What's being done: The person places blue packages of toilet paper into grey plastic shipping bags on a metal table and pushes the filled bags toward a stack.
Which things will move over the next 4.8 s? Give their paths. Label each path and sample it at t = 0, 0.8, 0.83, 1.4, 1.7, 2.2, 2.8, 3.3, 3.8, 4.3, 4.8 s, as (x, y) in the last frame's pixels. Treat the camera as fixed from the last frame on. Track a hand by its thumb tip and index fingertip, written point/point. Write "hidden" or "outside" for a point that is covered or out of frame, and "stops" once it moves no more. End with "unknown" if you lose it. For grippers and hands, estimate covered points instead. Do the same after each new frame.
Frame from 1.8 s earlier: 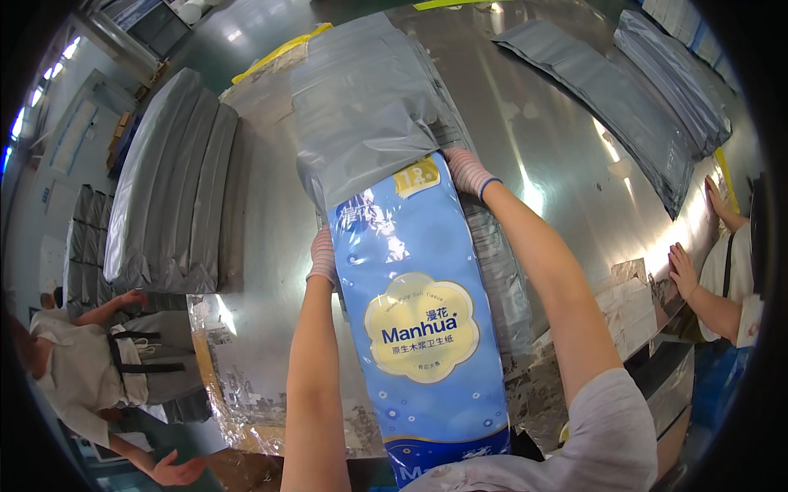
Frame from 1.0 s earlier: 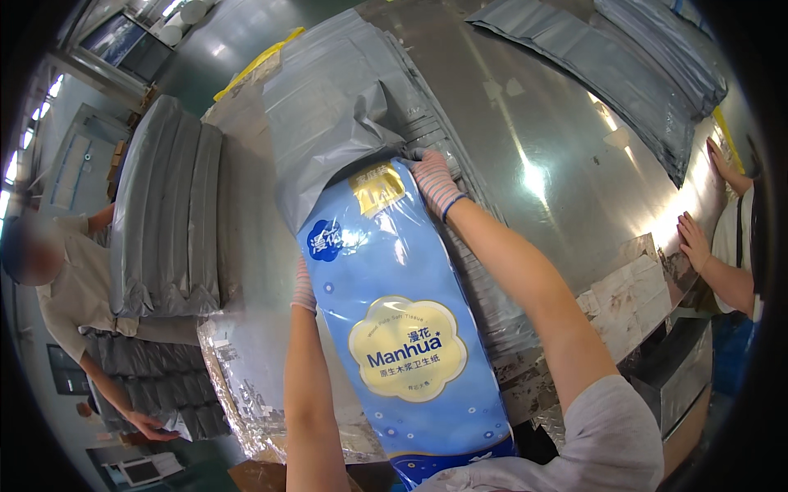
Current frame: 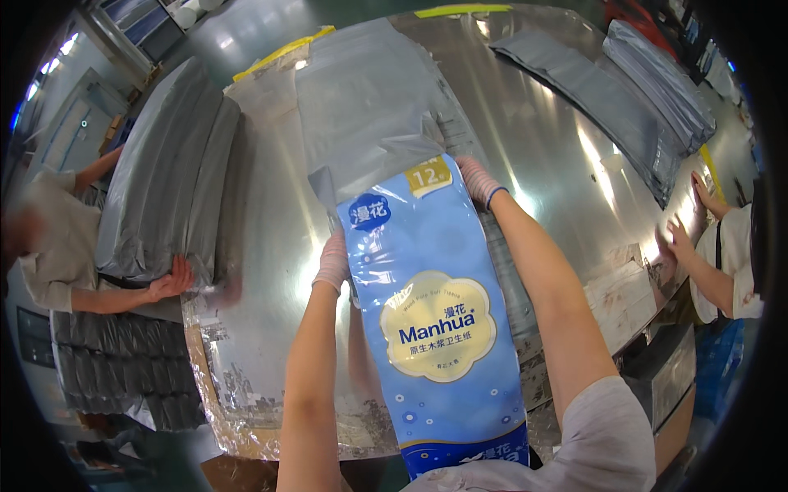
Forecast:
blue toilet paper package: (433, 314) (422, 317) (420, 319) (433, 324) (442, 341) hidden hidden hidden hidden hidden hidden
grey plastic shipping bag: (372, 113) (387, 127) (385, 131) (391, 169) (390, 179) (429, 309) (421, 338) (445, 404) (444, 412) (450, 437) (447, 397)
left hand: (358, 238)/(352, 232) (339, 247)/(352, 244) (338, 247)/(351, 245) (365, 297)/(363, 291) (371, 324)/(364, 321) (416, 469)/(414, 458) (426, 453)/(434, 444) (448, 487)/(447, 477) (475, 457)/(469, 447) (482, 470)/(478, 462) outside
right hand: (444, 179)/(441, 172) (440, 181)/(439, 178) (444, 184)/(444, 180) (467, 230)/(474, 226) (479, 265)/(486, 261) (526, 430)/(527, 426) (501, 426)/(497, 420) (511, 417)/(510, 400) (513, 440)/(505, 438) (516, 439)/(507, 437) (519, 429)/(511, 429)

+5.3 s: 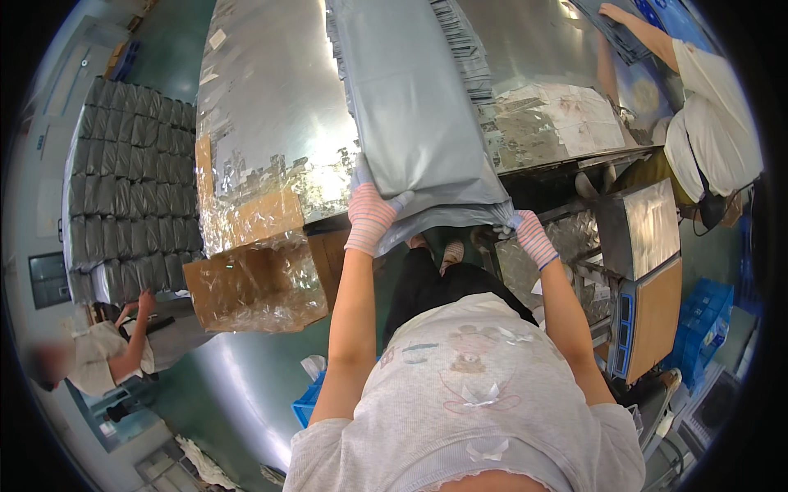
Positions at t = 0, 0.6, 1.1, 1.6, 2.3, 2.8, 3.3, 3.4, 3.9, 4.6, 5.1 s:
grey plastic shipping bag: (412, 111) (411, 108) (400, 91) (379, 66) (350, 108) (190, 97) (191, 62) (191, 62) (191, 62) (191, 62) hidden
stack of flat grey bags: (468, 55) (468, 55) (468, 55) (468, 55) (468, 55) (468, 55) (468, 55) (468, 55) (468, 55) outside outside
left hand: (408, 199)/(356, 155) (348, 233)/(363, 237) (356, 183)/(352, 175) (359, 181)/(348, 163) (324, 192)/(337, 162) (196, 203)/(205, 188) (329, 181)/(334, 176) (333, 153)/(340, 149) (367, 92)/(369, 86) (373, 17)/(375, 17) (377, 50)/(377, 50)
right hand: (507, 216)/(504, 218) (512, 172)/(509, 179) (501, 152)/(495, 153) (469, 165)/(477, 159) (405, 145)/(390, 147) (271, 148)/(277, 111) (408, 181)/(413, 178) (429, 178)/(431, 176) (477, 165)/(481, 162) (485, 132)/(504, 114) (481, 129)/(501, 109)

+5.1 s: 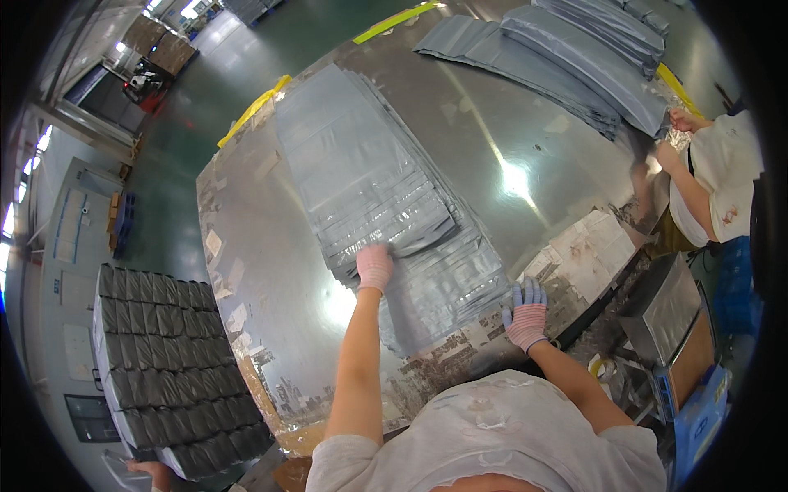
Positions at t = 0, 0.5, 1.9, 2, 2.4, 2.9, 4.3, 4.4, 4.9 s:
blue toilet paper package: (699, 430) (699, 430) (676, 338) (671, 346) (654, 344) (371, 390) (361, 414) (374, 411) (394, 339)
stack of flat grey bags: (363, 178) (373, 194) stops
left hand: (384, 255)/(383, 253) (445, 354)/(451, 350) (457, 361)/(449, 354) (461, 359)/(452, 348) (471, 351)/(463, 343) (437, 365)/(429, 359) (433, 378)/(419, 366) (421, 375)/(414, 363) (413, 374)/(411, 364)
right hand: (506, 310)/(519, 283) (513, 305)/(519, 288) (673, 284)/(673, 279) (664, 283)/(664, 280) (642, 257)/(637, 254) (417, 130)/(406, 134) (475, 313)/(486, 290) (474, 313)/(488, 288) (484, 309)/(486, 302)

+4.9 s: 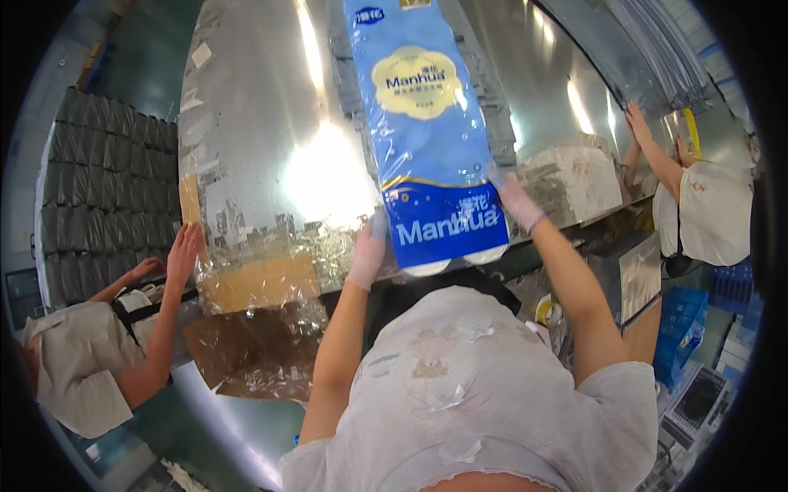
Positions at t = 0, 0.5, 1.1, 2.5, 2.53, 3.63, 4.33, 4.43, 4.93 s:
blue toilet paper package: (425, 123) (424, 123) (422, 99) (408, 111) (410, 109) (339, 150) (324, 175) (329, 170) (421, 116)
left hand: (387, 221)/(383, 215) (371, 222)/(394, 213) (337, 229)/(315, 147) (324, 209)/(342, 186) (328, 210)/(346, 190) (296, 210)/(322, 196) (295, 231)/(323, 220) (295, 226)/(319, 215) (448, 198)/(425, 151)
right hand: (489, 168)/(482, 172) (501, 195)/(477, 198) (501, 226)/(547, 126) (459, 231)/(497, 155) (461, 231)/(498, 157) (355, 306)/(339, 250) (405, 216)/(414, 212) (414, 209)/(421, 208) (504, 139)/(493, 140)

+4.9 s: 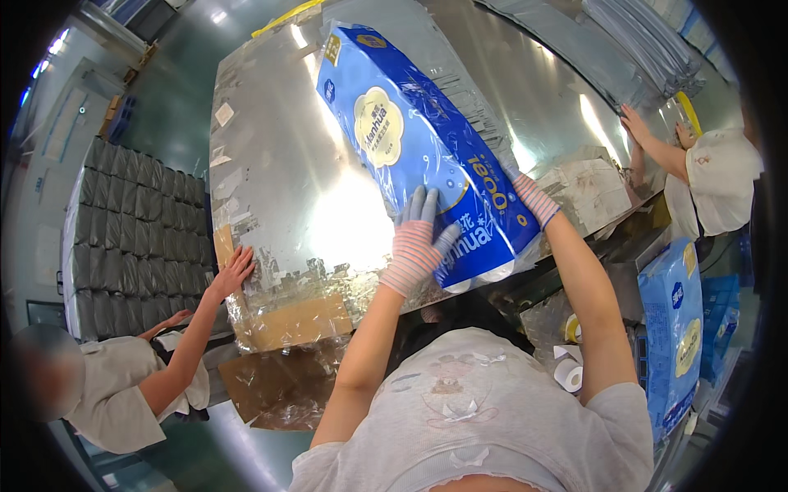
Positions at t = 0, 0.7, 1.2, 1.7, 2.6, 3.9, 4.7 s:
blue toilet paper package: (425, 160) (429, 172) (422, 174) (401, 154) (411, 160) hidden hidden
grey plastic shipping bag: hidden hidden hidden hidden (373, 31) (414, 161) (426, 158)
left hand: (456, 230)/(430, 191) (428, 259)/(394, 236) (389, 201)/(373, 192) (393, 179)/(381, 164) (339, 90)/(335, 78) (242, 294)/(250, 272) (450, 296)/(442, 289)
right hand: (503, 168)/(495, 171) (484, 220)/(485, 204) (461, 224)/(471, 217) (383, 111)/(384, 105) (421, 49)/(419, 48) (493, 307)/(496, 301) (504, 270)/(505, 265)

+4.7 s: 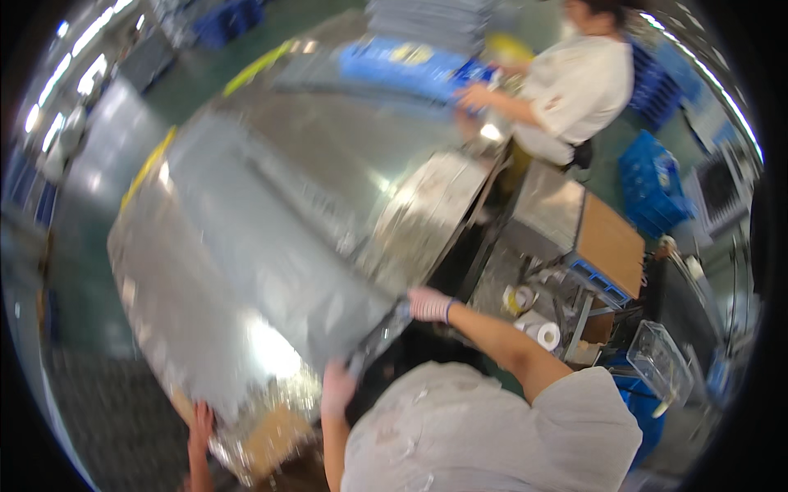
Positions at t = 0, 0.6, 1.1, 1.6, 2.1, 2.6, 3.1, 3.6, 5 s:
grey plastic shipping bag: (283, 252) (300, 272) (312, 284) (330, 277) (328, 264) (332, 259) (310, 241) (307, 252) (301, 265)
left hand: (362, 354)/(356, 351) (404, 318)/(395, 321) (335, 402)/(332, 401) (324, 489)/(321, 490) outside outside outside outside (273, 383)/(268, 375)
right hand: (404, 304)/(405, 298) (410, 320)/(404, 323) (421, 312)/(414, 314) (431, 298)/(426, 299) (441, 284)/(432, 282) (447, 272)/(438, 268) (443, 274)/(438, 271) (433, 248)/(425, 243) (397, 261)/(396, 269)

